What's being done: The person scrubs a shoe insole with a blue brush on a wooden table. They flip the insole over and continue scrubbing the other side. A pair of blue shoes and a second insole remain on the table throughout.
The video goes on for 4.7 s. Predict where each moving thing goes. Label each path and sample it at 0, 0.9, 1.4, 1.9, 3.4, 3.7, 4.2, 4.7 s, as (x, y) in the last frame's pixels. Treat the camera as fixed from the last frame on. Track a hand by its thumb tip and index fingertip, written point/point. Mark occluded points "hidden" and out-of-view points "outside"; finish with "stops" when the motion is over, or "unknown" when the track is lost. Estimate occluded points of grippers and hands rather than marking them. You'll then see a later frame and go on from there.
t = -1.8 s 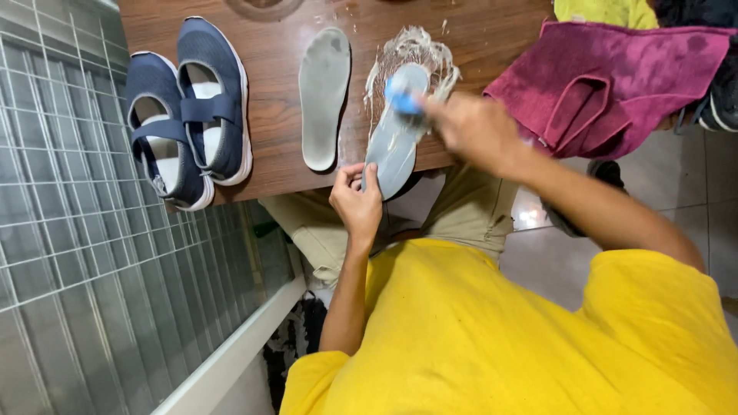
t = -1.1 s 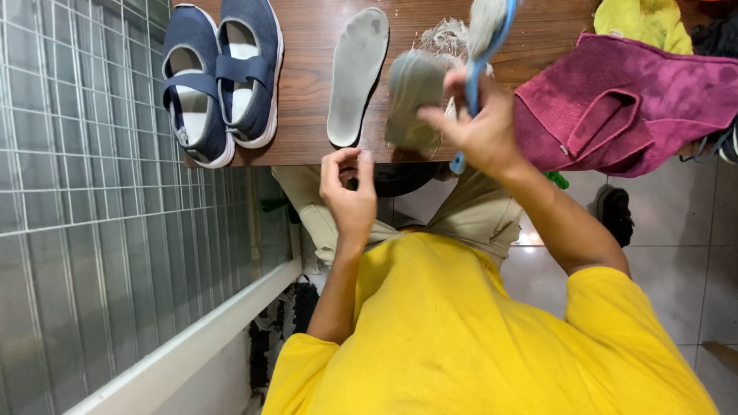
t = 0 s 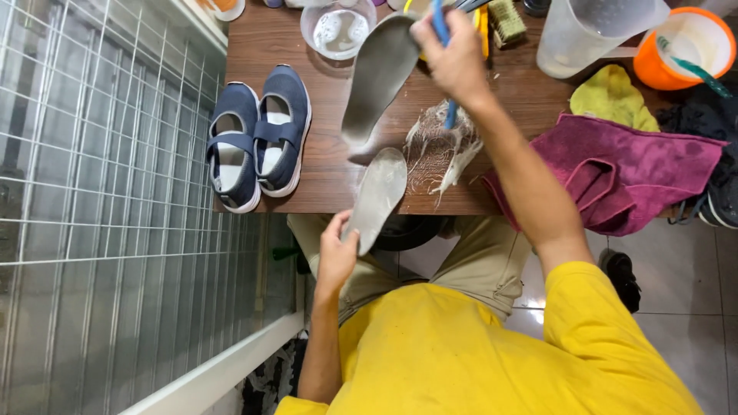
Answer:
blue scrub brush: (444, 52) hidden hidden (462, 91) (510, 144) (493, 152) (492, 164) (478, 174)
gray shoe insole: (377, 76) (355, 154) stops
gray shoe insole: (376, 199) (431, 137) (429, 138) (430, 145) stops
left hand: (354, 229)/(357, 210) (435, 191)/(422, 165) (421, 188)/(419, 179) (415, 186)/(410, 170) (418, 191)/(403, 174) stops

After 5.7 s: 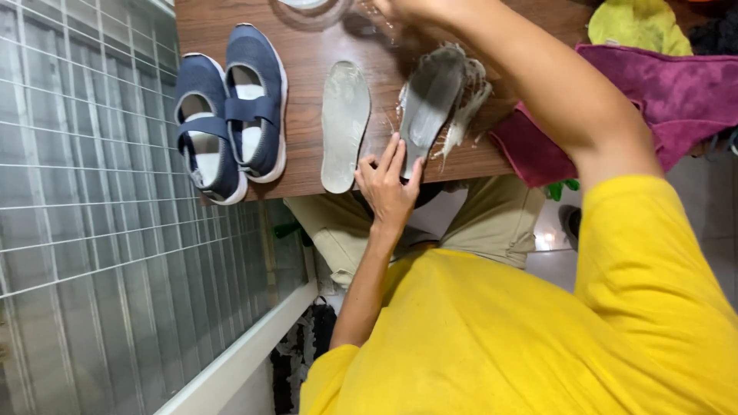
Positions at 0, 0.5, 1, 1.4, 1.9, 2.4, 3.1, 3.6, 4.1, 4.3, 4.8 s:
blue scrub brush: hidden hidden (458, 50) (473, 113) (463, 136) (473, 106) (486, 116) (467, 150) (488, 138) (511, 106) (499, 125)

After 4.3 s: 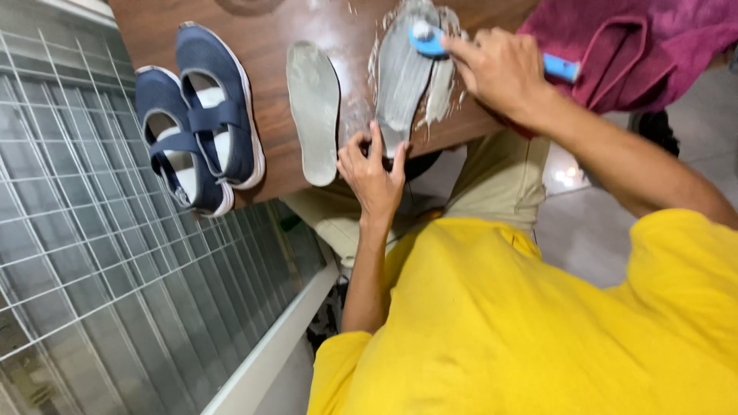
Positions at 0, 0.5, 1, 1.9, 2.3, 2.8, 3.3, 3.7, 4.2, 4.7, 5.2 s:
blue scrub brush: (494, 54) (484, 78) (471, 112) (464, 113) (485, 26) (459, 70) (455, 75) (470, 73) (460, 72) (507, 5) (515, 48)
right hand: (450, 63)/(430, 51) (453, 71)/(448, 72) (456, 102)/(438, 100) (450, 98)/(423, 100) (442, 31)/(435, 28) (431, 59)/(409, 58) (418, 68)/(408, 60) (432, 61)/(421, 49) (426, 68)/(410, 56) (453, 18)/(460, 12) (468, 42)/(465, 42)

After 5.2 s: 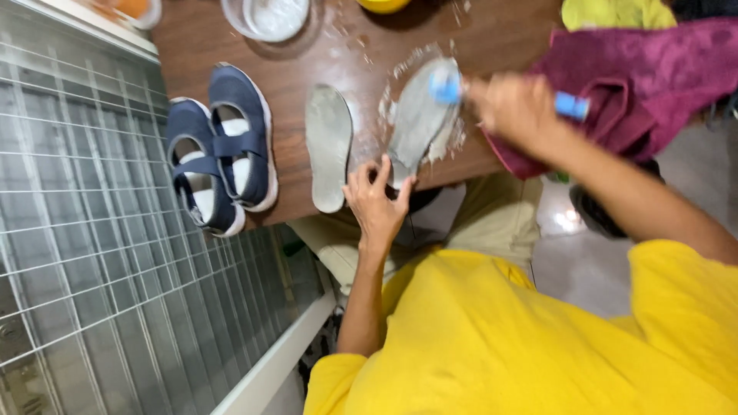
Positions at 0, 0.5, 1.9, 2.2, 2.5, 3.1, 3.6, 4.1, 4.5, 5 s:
blue scrub brush: (509, 98) (484, 118) hidden hidden hidden (498, 109) (485, 150) (481, 152) (507, 118) (501, 155)
left hand: (412, 177)/(387, 157) (412, 176)/(388, 157) (416, 163)/(395, 142) (421, 167)/(396, 153) (424, 162)/(403, 159) (430, 165)/(403, 148) (432, 175)/(401, 149) stops
right hand: (467, 91)/(465, 91) (461, 93)/(428, 92) unknown

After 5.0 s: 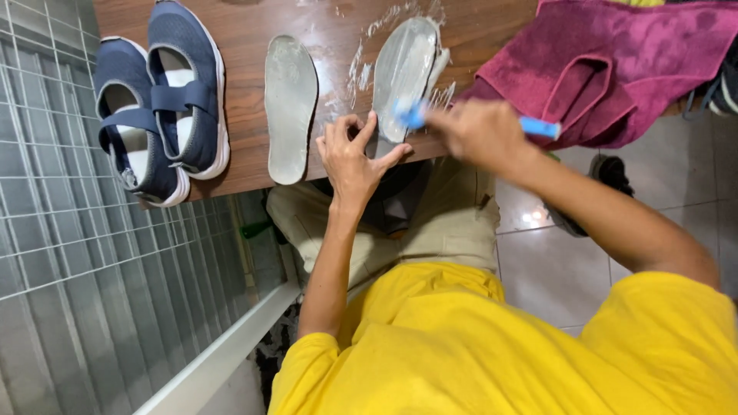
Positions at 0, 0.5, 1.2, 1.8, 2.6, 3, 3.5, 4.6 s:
blue scrub brush: (477, 122) (463, 134) (481, 52) (464, 51) (461, 43) (452, 82) (470, 57) (464, 65)
left hand: (405, 139)/(374, 113) (404, 138)/(372, 113) (406, 137)/(366, 119) (405, 138)/(365, 122) (405, 139)/(367, 124) stops
right hand: (440, 109)/(419, 105) (442, 114)/(403, 105) (455, 59)/(429, 62) (415, 66)/(411, 56) (411, 53)/(411, 49) (412, 70)/(407, 67) (434, 53)/(418, 54) (429, 63)/(411, 64)

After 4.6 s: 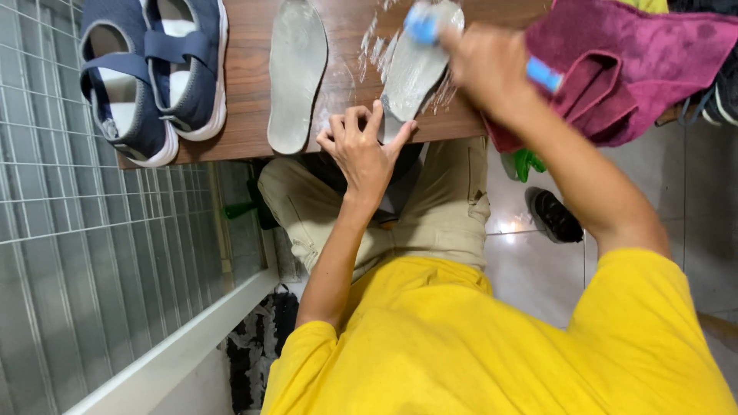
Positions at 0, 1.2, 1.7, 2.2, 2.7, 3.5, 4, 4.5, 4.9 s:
blue scrub brush: (484, 54) (508, 22) (489, 59) (460, 96) (492, 66) (521, 62) (513, 74) (495, 109) (522, 52)
gray shoe insole: (415, 69) (421, 56) stops
left hand: (414, 123)/(382, 108) (418, 113)/(408, 98) (418, 115)/(408, 102) stops
right hand: (450, 49)/(431, 48) (469, 28)/(452, 26) (450, 43)/(438, 46) (445, 73)/(418, 71) (454, 51)/(451, 55) (480, 53)/(464, 44) (482, 61)/(459, 58) (468, 82)/(454, 74) (490, 45)/(485, 48)

